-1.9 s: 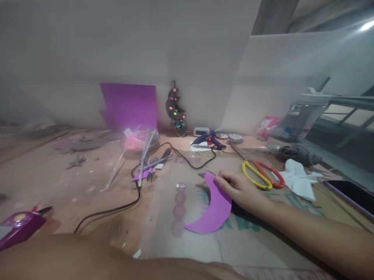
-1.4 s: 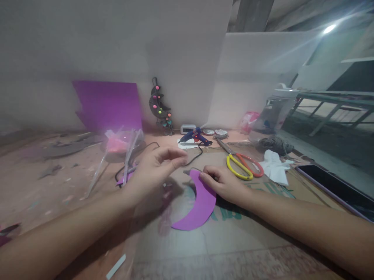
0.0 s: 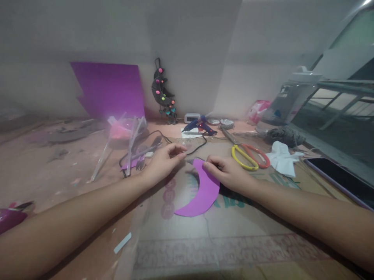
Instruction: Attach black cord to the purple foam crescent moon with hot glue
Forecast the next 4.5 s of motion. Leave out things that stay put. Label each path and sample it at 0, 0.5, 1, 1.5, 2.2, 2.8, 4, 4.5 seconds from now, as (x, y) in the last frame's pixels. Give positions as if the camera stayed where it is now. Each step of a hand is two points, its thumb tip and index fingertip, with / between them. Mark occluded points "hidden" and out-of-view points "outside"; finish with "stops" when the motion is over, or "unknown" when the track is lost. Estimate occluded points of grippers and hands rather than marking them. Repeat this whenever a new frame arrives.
purple foam crescent moon: (207, 193) (207, 193) (207, 193) (207, 191) (206, 191) (206, 190) (202, 170) (198, 162)
left hand: (187, 155)/(187, 151) (183, 154)/(184, 149) (186, 156)/(185, 153) (183, 153)/(189, 149) (188, 154)/(190, 162) (189, 154)/(190, 160) (199, 168)/(207, 171) (186, 152)/(184, 164)
right hand: (203, 165)/(212, 174) (203, 164)/(213, 174) (203, 165)/(213, 174) (204, 163)/(213, 173) (202, 164)/(209, 174) (202, 165)/(209, 174) (197, 180)/(192, 158) (216, 151)/(211, 140)

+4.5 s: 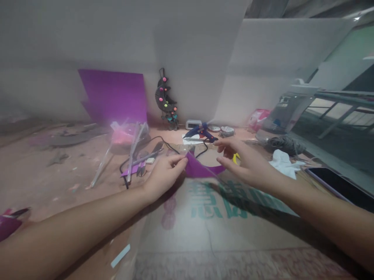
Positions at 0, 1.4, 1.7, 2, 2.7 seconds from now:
purple foam crescent moon: (200, 170) (202, 157) (203, 159) (200, 158) (198, 164)
blue hot glue gun: (200, 132) (200, 132) (199, 129) (217, 116) hidden
dark yarn cord: hidden (234, 196) (230, 195) (230, 196) (187, 179)
right hand: (218, 160)/(213, 148) (205, 140)/(205, 135) (201, 136)/(204, 137) (214, 126)/(213, 130) unknown

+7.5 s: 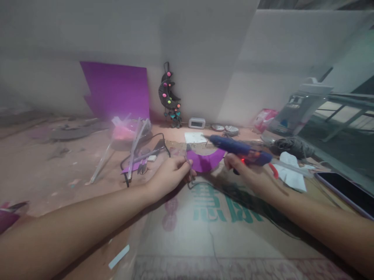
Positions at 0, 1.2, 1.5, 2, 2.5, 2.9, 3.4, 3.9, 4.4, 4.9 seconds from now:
purple foam crescent moon: (206, 163) (205, 158) (203, 155) (206, 161) (209, 165) (214, 176) (213, 187) (208, 196) (209, 196) (207, 190)
blue hot glue gun: (240, 151) (206, 130) stops
dark yarn cord: (191, 180) (224, 192) (219, 175) (221, 182) (209, 139) (201, 148) (201, 158) (202, 164) stops
left hand: (194, 161)/(195, 174) (193, 159)/(195, 172) (191, 158)/(191, 171) (190, 157)/(189, 170) (191, 159)/(189, 170) (196, 164)/(194, 175) (196, 168)/(197, 174) (199, 166)/(196, 173) (198, 162)/(192, 171) (196, 162)/(194, 169)

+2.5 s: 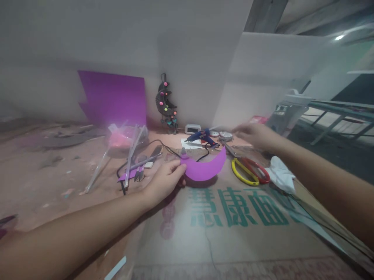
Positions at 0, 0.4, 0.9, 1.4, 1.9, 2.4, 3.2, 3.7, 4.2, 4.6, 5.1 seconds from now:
purple foam crescent moon: (205, 171) (210, 182) (210, 192) (205, 202) (206, 202) (204, 196) (203, 195) (204, 196) (204, 201) (204, 202) (208, 207)
dark yarn cord: (205, 145) (197, 154) (197, 164) (199, 170) (197, 172) (197, 172) (200, 169) (197, 167) (199, 170) (201, 167) (200, 171)
left hand: (188, 165)/(186, 177) (193, 171)/(191, 181) (193, 174)/(194, 180) (196, 172)/(193, 179) (194, 169)/(189, 177) (193, 168)/(191, 175) (192, 166)/(191, 173) (194, 166)/(192, 174) (194, 171)/(194, 179) (194, 172)/(193, 181) (198, 179)/(197, 187)
right hand: (234, 138)/(228, 135) (211, 146)/(203, 148) (198, 174)/(196, 170) (200, 170)/(202, 173) (203, 167)/(197, 165) (200, 181)/(191, 168) (203, 169)/(206, 172) (202, 172)/(197, 170) (201, 171)/(196, 163) (203, 167)/(204, 169) (201, 173)/(203, 170)

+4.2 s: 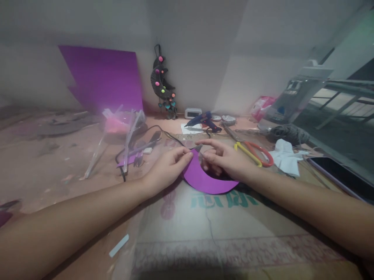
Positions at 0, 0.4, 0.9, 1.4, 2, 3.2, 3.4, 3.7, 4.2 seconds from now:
purple foam crescent moon: (204, 184) (204, 185) (208, 190) (210, 186) (209, 179) (214, 189) stops
dark yarn cord: (199, 154) (201, 151) (200, 155) (199, 153) (199, 146) (200, 157) (202, 153) stops
left hand: (194, 154)/(194, 163) (194, 155)/(193, 165) (198, 163)/(197, 171) (199, 159)/(195, 164) (197, 155)/(192, 160) (197, 162)/(190, 175) (192, 154)/(195, 162) (191, 157)/(196, 153) (195, 155)/(197, 156)
right hand: (201, 155)/(196, 147) (203, 151)/(204, 153) (201, 156)/(203, 154) (204, 149)/(201, 154) (206, 150)/(205, 145) (200, 154)/(202, 158) (202, 151)/(205, 156) stops

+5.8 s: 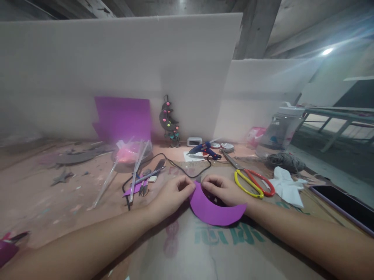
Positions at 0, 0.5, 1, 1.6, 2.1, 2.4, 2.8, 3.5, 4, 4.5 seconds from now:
purple foam crescent moon: (212, 214) (212, 218) (215, 219) (213, 231) (213, 223) (213, 218) (211, 215) (211, 219) (187, 218) (194, 210)
dark yarn cord: (199, 180) (200, 181) (202, 185) (201, 191) (204, 185) (206, 180) (205, 176) (205, 183) (200, 189) (203, 190)
left hand: (196, 185)/(193, 191) (197, 187)/(194, 193) (197, 184)/(197, 191) (200, 187)/(197, 196) (199, 185)/(200, 188) (200, 188)/(199, 193) (200, 185)/(195, 192) (202, 186)/(201, 191) (203, 196)/(200, 190) (199, 186)/(195, 195)
right hand: (200, 184)/(204, 192) (199, 194)/(204, 198) (198, 195)/(208, 200) (196, 204)/(205, 208) (198, 193)/(208, 201) (201, 186)/(211, 196) (206, 178)/(210, 193) (200, 189)/(192, 182) (199, 192)/(202, 195) (202, 181)/(207, 189)

